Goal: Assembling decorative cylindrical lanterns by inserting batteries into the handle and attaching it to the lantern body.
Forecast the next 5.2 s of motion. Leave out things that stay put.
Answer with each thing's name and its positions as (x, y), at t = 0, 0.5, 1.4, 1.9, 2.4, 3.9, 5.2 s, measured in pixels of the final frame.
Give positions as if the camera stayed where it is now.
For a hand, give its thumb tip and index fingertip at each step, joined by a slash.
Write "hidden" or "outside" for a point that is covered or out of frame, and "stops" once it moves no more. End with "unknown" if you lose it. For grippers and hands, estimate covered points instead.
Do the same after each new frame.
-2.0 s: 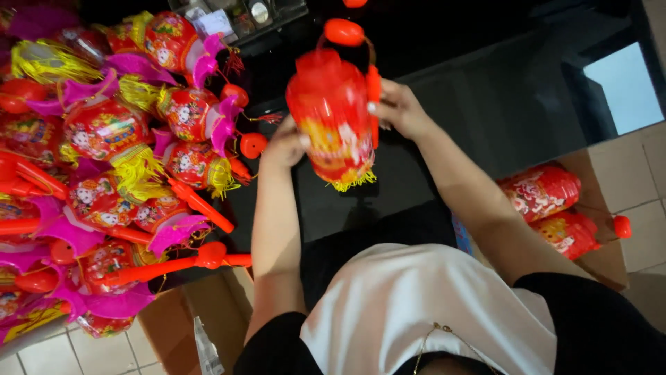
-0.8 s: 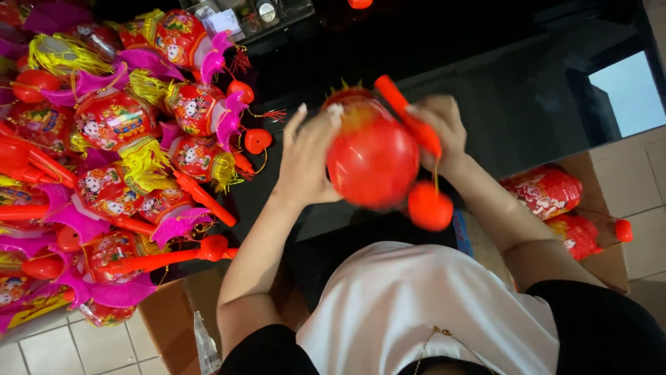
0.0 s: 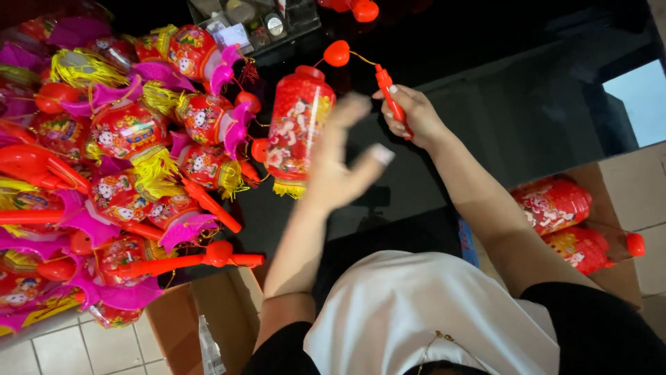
red plastic lantern handle: (393, 102) (384, 112) (370, 104) (370, 102) (370, 97) (367, 96) (353, 130)
left hand: (380, 147)/(356, 99) (366, 95)/(372, 80) (350, 95)/(348, 81) (345, 93)/(344, 83) (344, 94)/(349, 82) (338, 92)/(344, 83) (327, 89)/(339, 82)
right hand: (390, 87)/(377, 94) (376, 102)/(367, 95) (378, 112)/(375, 109) (384, 104)/(392, 110) (383, 105)/(394, 96) (386, 103)/(393, 102) (354, 143)/(349, 137)

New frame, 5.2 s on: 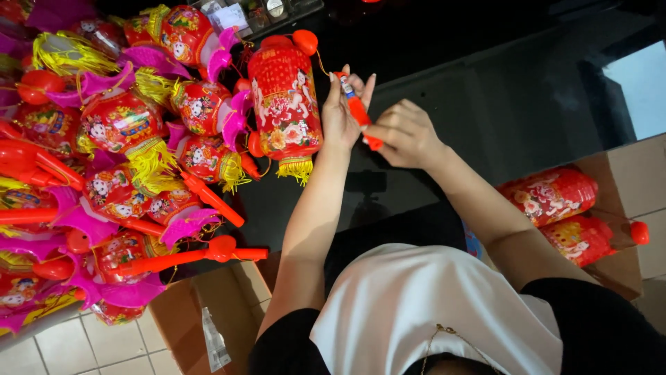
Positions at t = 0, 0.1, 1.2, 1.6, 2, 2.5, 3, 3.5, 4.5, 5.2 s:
red plastic lantern handle: (363, 120) (359, 131) (362, 91) (365, 79) (360, 57) (397, 81) (370, 96) (370, 91) (371, 91) (364, 92)
blue and white battery: (348, 90) (347, 97) hidden hidden (340, 56) stops
left hand: (334, 76)/(347, 68) (333, 76)/(347, 67) (347, 82)/(359, 68) (343, 78)/(350, 65) (342, 75)/(345, 68) (348, 79)/(347, 67) (341, 78)/(343, 67) (343, 77)/(345, 66) (347, 79)/(345, 72) (341, 77)/(338, 71)
right hand: (367, 135)/(363, 129) (362, 144)/(358, 135) (357, 105)/(359, 74) (361, 84)/(358, 57) (356, 61)/(363, 28) (398, 76)/(391, 67) (378, 107)/(383, 99) stops

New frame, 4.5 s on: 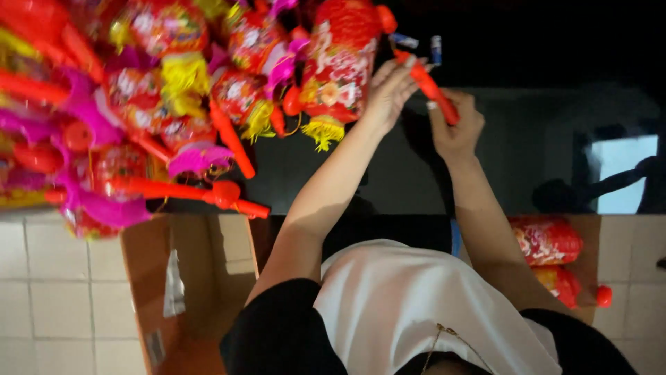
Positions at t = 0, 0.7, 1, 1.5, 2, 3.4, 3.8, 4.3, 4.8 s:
red plastic lantern handle: (429, 87) (423, 86) (427, 85) (420, 81) (419, 81) (417, 80) (417, 80) (426, 79) (452, 80)
left hand: (409, 67)/(407, 60) (407, 63)/(404, 56) (412, 72)/(413, 56) (407, 65)/(407, 57) (407, 66)/(407, 56) (408, 67)/(407, 58) (409, 67)/(408, 57) (419, 75)/(418, 62) (441, 122)/(419, 72)
right hand: (435, 103)/(443, 94) (431, 103)/(440, 96) (459, 94)/(445, 114) (440, 99)/(435, 110) (440, 97)/(438, 115) (432, 98)/(433, 97) (435, 96)/(430, 105) (443, 97)/(437, 93) (468, 94)/(445, 99)

